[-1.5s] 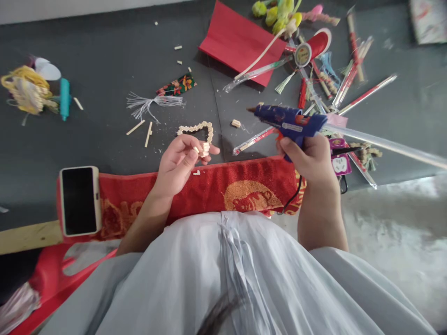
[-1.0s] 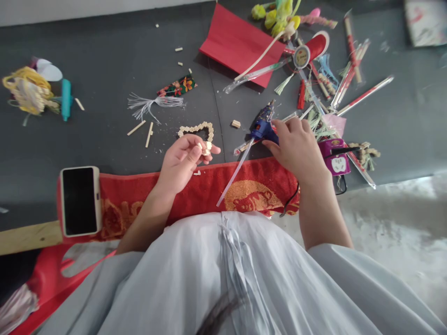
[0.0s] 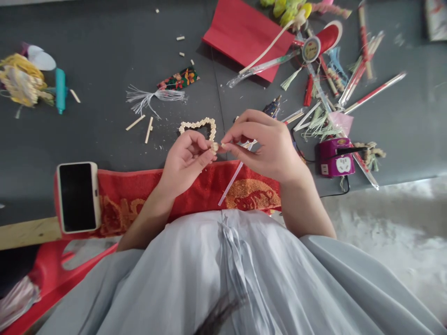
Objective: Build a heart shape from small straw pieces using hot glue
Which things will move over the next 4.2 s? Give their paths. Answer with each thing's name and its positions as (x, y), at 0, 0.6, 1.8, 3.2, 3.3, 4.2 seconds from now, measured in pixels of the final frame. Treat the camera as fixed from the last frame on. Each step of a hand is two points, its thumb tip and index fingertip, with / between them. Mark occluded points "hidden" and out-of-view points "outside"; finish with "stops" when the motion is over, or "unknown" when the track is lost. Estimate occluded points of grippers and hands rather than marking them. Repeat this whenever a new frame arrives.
small cluster of glued straw pieces: (215, 147) (217, 150) (220, 153) (219, 151) (219, 150) (225, 160)
left hand: (218, 154)/(205, 151) (223, 155)/(206, 146) (225, 157)/(207, 148) (224, 158)/(214, 148) (225, 158)/(214, 148) (229, 161)/(225, 157)
right hand: (228, 143)/(225, 148) (225, 146)/(221, 154) (227, 149)/(225, 153) (227, 149)/(224, 152) (226, 150)/(225, 153) (234, 156)/(228, 160)

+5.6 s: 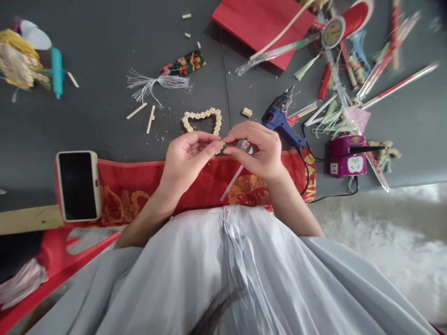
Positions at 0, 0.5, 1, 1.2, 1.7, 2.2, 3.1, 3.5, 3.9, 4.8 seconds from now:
small cluster of glued straw pieces: (221, 146) (220, 146) (196, 144) (187, 148) (191, 155) (202, 149) (204, 151) (198, 149) (202, 155) (206, 156)
tiny cut straw piece: hidden hidden (200, 165) (200, 165) (205, 159) (212, 151) (208, 151) hidden hidden hidden
left hand: (225, 142)/(220, 141) (220, 145)/(218, 141) (200, 141)/(194, 139) (189, 147)/(184, 144) (192, 153)/(192, 149) (205, 149)/(202, 143) (208, 151)/(207, 151) (202, 145)/(198, 147) (209, 151)/(203, 152) (209, 154)/(210, 156)
right hand: (223, 152)/(222, 145) (222, 149)/(218, 141) (213, 150)/(208, 150) (205, 162)/(204, 165) (205, 159)/(205, 163) (212, 151)/(211, 155) (206, 154)/(207, 161) (218, 155)/(214, 156) (205, 156)/(203, 152) (209, 153)/(202, 153)

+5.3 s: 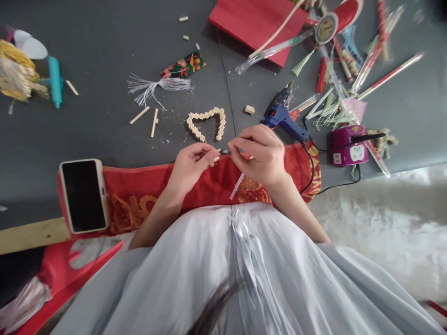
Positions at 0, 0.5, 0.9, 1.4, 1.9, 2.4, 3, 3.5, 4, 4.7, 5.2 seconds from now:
blue hot glue gun: (279, 111) (279, 111) (279, 111) (279, 111) (279, 111) (280, 111) (290, 104) (344, 101) (302, 139) (290, 146) (290, 145)
small cluster of glued straw pieces: (216, 156) (216, 157) (218, 156) (214, 149) (214, 147) (217, 149) (222, 145) (239, 139) (234, 138) (234, 143) (234, 143)
left hand: (220, 150)/(218, 155) (220, 149)/(217, 154) (223, 151)/(219, 156) (221, 151)/(209, 141) (221, 149)/(213, 142) (222, 147)/(215, 143) (229, 143)/(215, 141) (245, 139)/(235, 130) (238, 141)/(230, 131) (237, 144)/(233, 133) (237, 143)/(233, 134)
right hand: (234, 144)/(228, 152) (239, 148)/(234, 151) (224, 151)/(219, 155) (232, 147)/(227, 148) (231, 144)/(225, 144) (288, 131)/(290, 116) (288, 121)/(292, 113) (324, 117)/(306, 125) (300, 152)/(280, 165) (289, 160)/(276, 175) (290, 158)/(278, 177)

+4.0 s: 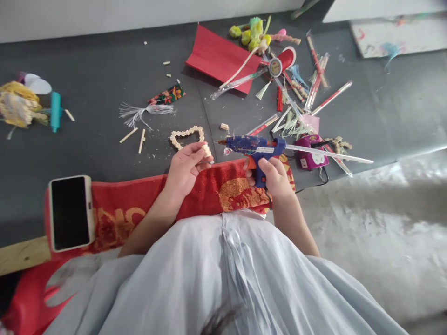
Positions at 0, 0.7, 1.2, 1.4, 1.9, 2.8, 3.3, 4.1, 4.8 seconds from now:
blue hot glue gun: (256, 148) (247, 153) (248, 153) (251, 152) (257, 148) (255, 127) stops
small cluster of glued straw pieces: (207, 150) (206, 154) (206, 154) (205, 153) (202, 151) (195, 147) (195, 147) (200, 153) (202, 155)
left hand: (208, 152)/(205, 145) (207, 154)/(206, 147) (207, 154)/(206, 147) (207, 154)/(206, 147) (204, 151)/(202, 145) (198, 148)/(194, 142) (198, 148)/(194, 142) (203, 153)/(202, 148) (205, 155)/(201, 151)
right hand: (257, 158)/(250, 171) (249, 164)/(247, 180) (250, 163)/(249, 181) (254, 163)/(255, 180) (258, 158)/(255, 172) (221, 154)/(221, 155) (214, 156)/(214, 158) (205, 150)/(205, 153) (206, 153)/(206, 155)

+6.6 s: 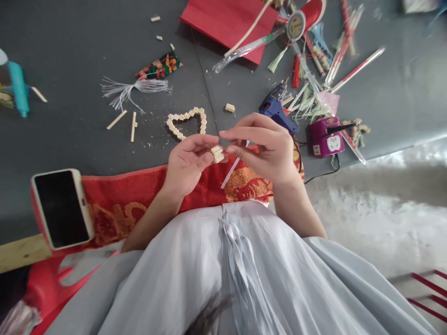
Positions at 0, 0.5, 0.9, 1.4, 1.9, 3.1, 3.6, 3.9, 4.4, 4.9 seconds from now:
small cluster of glued straw pieces: (218, 154) (230, 169) (214, 170) (198, 145) (162, 72) (180, 17) (182, 33) (171, 24) (181, 27) (197, 40)
left hand: (217, 154)/(214, 142) (235, 172)/(219, 162) (222, 177)/(213, 166) (202, 144)/(195, 139) (151, 63)/(157, 66) (187, 14)/(171, 20) (187, 23)/(169, 24) (170, 14)/(165, 15) (186, 24)/(168, 28) (197, 54)/(190, 32)
right hand: (226, 150)/(217, 141) (229, 169)/(230, 169) (217, 170)/(217, 172) (213, 146)/(216, 150) (239, 35)/(240, 55) (185, 24)/(187, 32) (197, 28)/(202, 33) outside (239, 55)/(242, 52) (218, 50)/(219, 43)

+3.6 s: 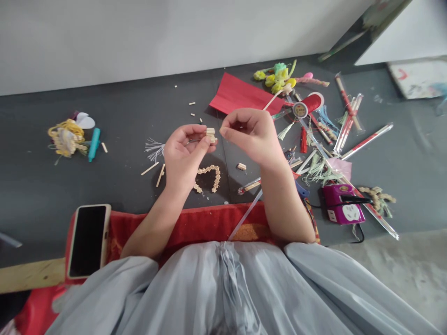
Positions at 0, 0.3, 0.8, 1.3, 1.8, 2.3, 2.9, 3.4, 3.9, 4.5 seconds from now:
small cluster of glued straw pieces: (211, 135) (205, 130) (211, 134) (220, 143) (226, 141) (224, 142) (223, 144) (213, 193) (208, 196) (208, 194)
left hand: (215, 132)/(203, 130) (205, 126)/(202, 125) (214, 133)/(202, 133) (219, 149)/(216, 139) (223, 152)/(215, 133) (218, 146)/(221, 139) (218, 148)/(221, 140) (191, 187)/(194, 185) (186, 192)/(196, 181) (187, 192)/(197, 188)
right hand: (221, 131)/(225, 135) (266, 103)/(272, 108) (254, 131)/(256, 129) (236, 138)/(237, 135) (225, 145)/(226, 142) (220, 147)/(226, 144) (222, 153)/(223, 146) (215, 196)/(216, 194) (208, 199)/(210, 199) (208, 198)/(210, 199)

